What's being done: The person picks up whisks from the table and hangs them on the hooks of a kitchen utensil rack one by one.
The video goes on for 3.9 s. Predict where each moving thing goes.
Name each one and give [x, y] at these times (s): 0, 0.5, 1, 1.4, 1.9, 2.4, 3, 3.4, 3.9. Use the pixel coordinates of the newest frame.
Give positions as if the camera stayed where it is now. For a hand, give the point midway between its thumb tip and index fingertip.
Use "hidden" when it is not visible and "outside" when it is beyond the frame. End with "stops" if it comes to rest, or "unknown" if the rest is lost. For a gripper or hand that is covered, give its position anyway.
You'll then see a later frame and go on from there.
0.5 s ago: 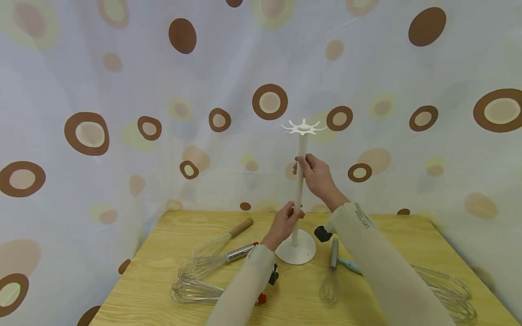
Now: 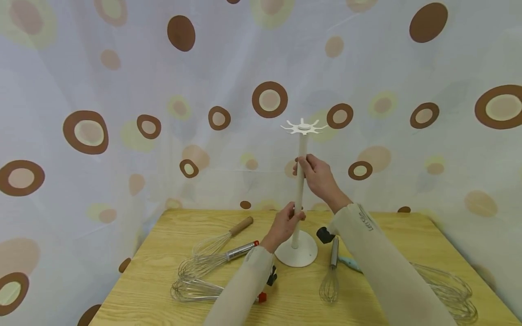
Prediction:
white utensil rack: [299, 193] [301, 200] [300, 206] [299, 211] [300, 215] stops
left hand: [308, 209] [309, 217] [308, 224] [308, 229] [309, 234] [304, 218] [289, 165] [290, 150] [295, 145]
right hand: [301, 160] [303, 167] [301, 172] [301, 177] [301, 181] [309, 191] [341, 218] [351, 245] [360, 259]

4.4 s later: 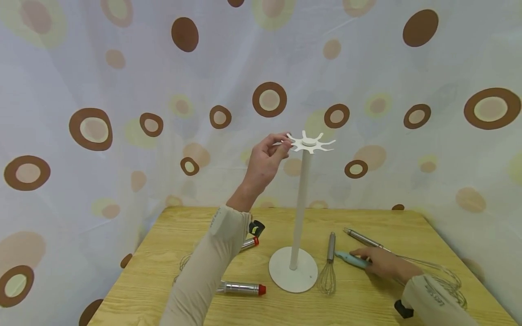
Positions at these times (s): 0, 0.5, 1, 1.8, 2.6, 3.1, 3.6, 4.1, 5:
light blue handled whisk: [374, 267] [372, 260] [367, 241] [349, 196] [346, 184] [341, 186] [331, 188] [324, 193] [324, 193]
right hand: [360, 257] [357, 247] [352, 226] [345, 183] [343, 164] [336, 167] [332, 170] [350, 183] [374, 223]

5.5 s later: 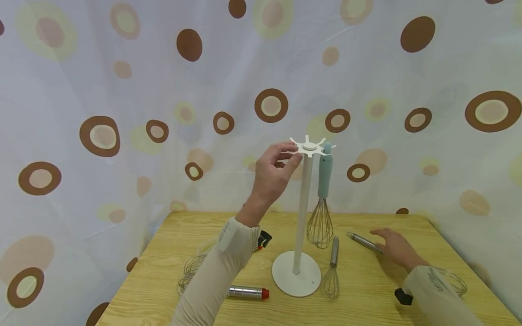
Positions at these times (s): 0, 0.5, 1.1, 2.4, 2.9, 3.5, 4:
large steel whisk: [387, 253] [387, 252] [387, 253] [371, 222] [359, 208] [349, 192] [342, 190]
left hand: [303, 154] [303, 153] [299, 152] [293, 151] stops
right hand: [374, 236] [372, 241] [370, 242] [362, 206] [357, 191] [349, 175] [342, 172]

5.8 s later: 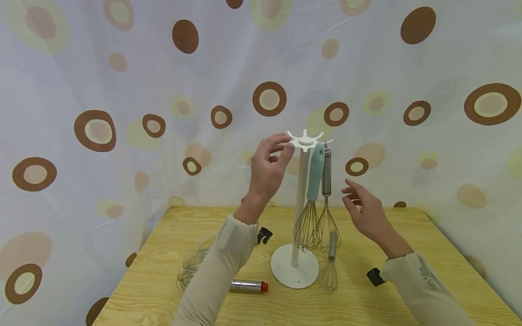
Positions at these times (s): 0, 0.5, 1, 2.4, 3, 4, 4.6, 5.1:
small steel whisk: [331, 260] [331, 260] [331, 260] [335, 261] [336, 261] [342, 248] [347, 219] [344, 206]
right hand: [347, 189] [353, 206] [346, 224] [338, 242] [338, 243] [341, 224] [346, 201] [344, 189]

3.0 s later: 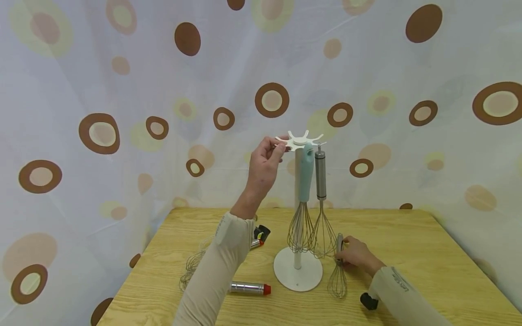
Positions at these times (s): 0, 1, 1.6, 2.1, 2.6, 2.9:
small steel whisk: [339, 264] [345, 251] [350, 221] [347, 208] [341, 187] [337, 180]
right hand: [342, 246] [345, 226] [350, 202] [348, 191] [343, 171] [339, 165]

